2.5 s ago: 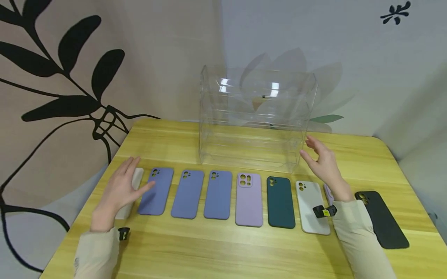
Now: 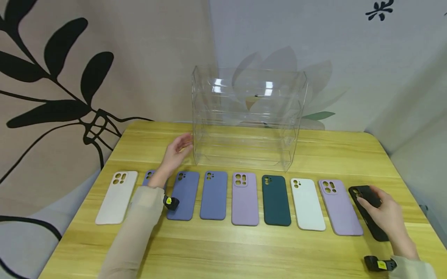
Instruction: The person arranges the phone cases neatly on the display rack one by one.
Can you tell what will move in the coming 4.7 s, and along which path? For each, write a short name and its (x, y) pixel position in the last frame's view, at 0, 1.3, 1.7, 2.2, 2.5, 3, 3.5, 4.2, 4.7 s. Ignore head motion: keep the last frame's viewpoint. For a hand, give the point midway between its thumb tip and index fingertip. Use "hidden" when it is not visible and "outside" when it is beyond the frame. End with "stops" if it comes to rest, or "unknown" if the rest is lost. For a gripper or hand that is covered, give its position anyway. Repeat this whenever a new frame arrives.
black phone case: (369, 212) (371, 210) (373, 200) (369, 184) (360, 174) (340, 157) (321, 141) (269, 118) (233, 97)
right hand: (361, 192) (360, 191) (363, 181) (361, 165) (353, 156) (332, 141) (313, 126) (264, 101) (228, 76)

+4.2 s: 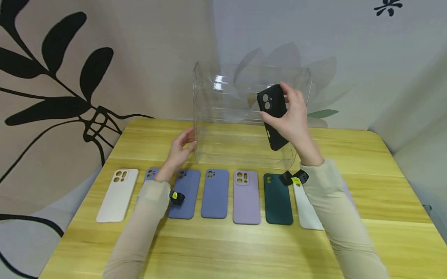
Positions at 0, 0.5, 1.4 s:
black phone case: (274, 117) (238, 96) (216, 82)
right hand: (267, 99) (230, 74) (212, 65)

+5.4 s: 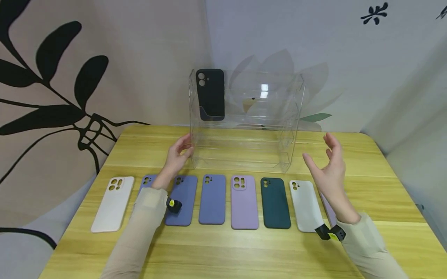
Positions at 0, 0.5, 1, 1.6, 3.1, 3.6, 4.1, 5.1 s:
lilac phone case: (330, 209) (330, 209) (330, 209) (339, 209) (342, 188) (339, 176) (330, 164) (288, 124)
right hand: (312, 145) (330, 170) (333, 184) (329, 190) (335, 169) (332, 157) (323, 146) (280, 110)

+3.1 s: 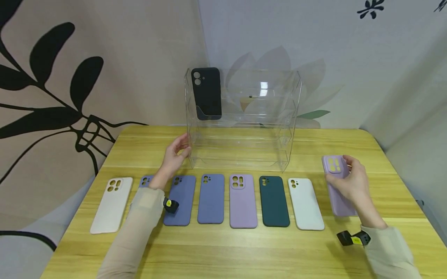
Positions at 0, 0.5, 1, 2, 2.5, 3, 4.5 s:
lilac phone case: (339, 186) (336, 174) (327, 162) (283, 123) (260, 100) (250, 80) (246, 93)
right hand: (333, 166) (330, 154) (321, 144) (276, 108) (254, 84) (247, 63) (243, 77)

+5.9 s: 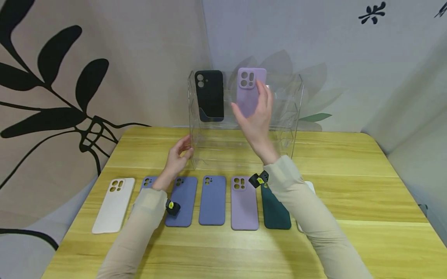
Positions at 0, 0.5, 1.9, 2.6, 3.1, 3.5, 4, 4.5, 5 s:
small white phone case: (309, 189) (309, 189) (309, 189) (309, 189) (307, 206) (307, 205) (308, 206) (311, 203) (322, 188)
right hand: (241, 92) (246, 112) (288, 173) (297, 184) (297, 188) (297, 187) (298, 187) (302, 183) (314, 168)

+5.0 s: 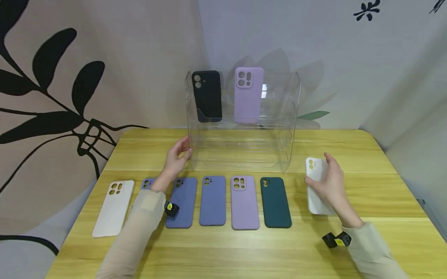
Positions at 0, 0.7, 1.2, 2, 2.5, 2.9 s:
small white phone case: (321, 186) (322, 163) (320, 143) (299, 95) (288, 75) (283, 80)
right hand: (313, 166) (315, 143) (315, 123) (299, 71) (288, 53) (281, 59)

